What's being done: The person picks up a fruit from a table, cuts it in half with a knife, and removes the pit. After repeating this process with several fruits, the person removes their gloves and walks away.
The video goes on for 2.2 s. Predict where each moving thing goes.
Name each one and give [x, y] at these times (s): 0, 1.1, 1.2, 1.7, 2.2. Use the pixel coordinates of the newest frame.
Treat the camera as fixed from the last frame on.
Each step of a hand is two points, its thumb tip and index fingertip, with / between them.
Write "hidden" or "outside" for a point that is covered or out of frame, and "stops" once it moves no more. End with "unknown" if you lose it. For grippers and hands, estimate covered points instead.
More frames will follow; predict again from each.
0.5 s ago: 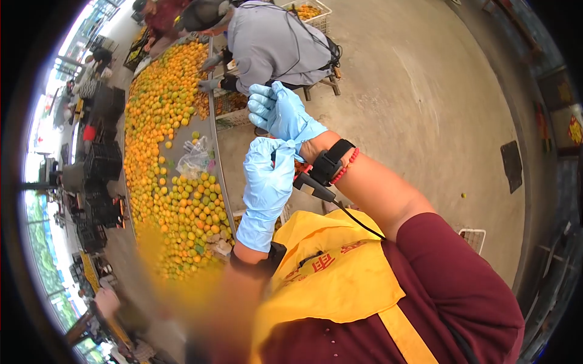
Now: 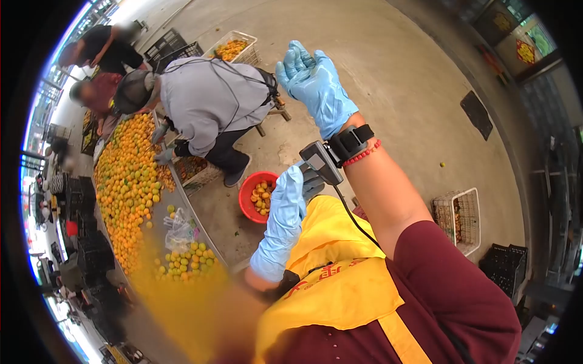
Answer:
left hand: [287, 171]/[303, 166] outside/[310, 1] [284, 0]/[290, 4] outside outside/[231, 2]
right hand: [316, 54]/[298, 44] outside outside outside outside

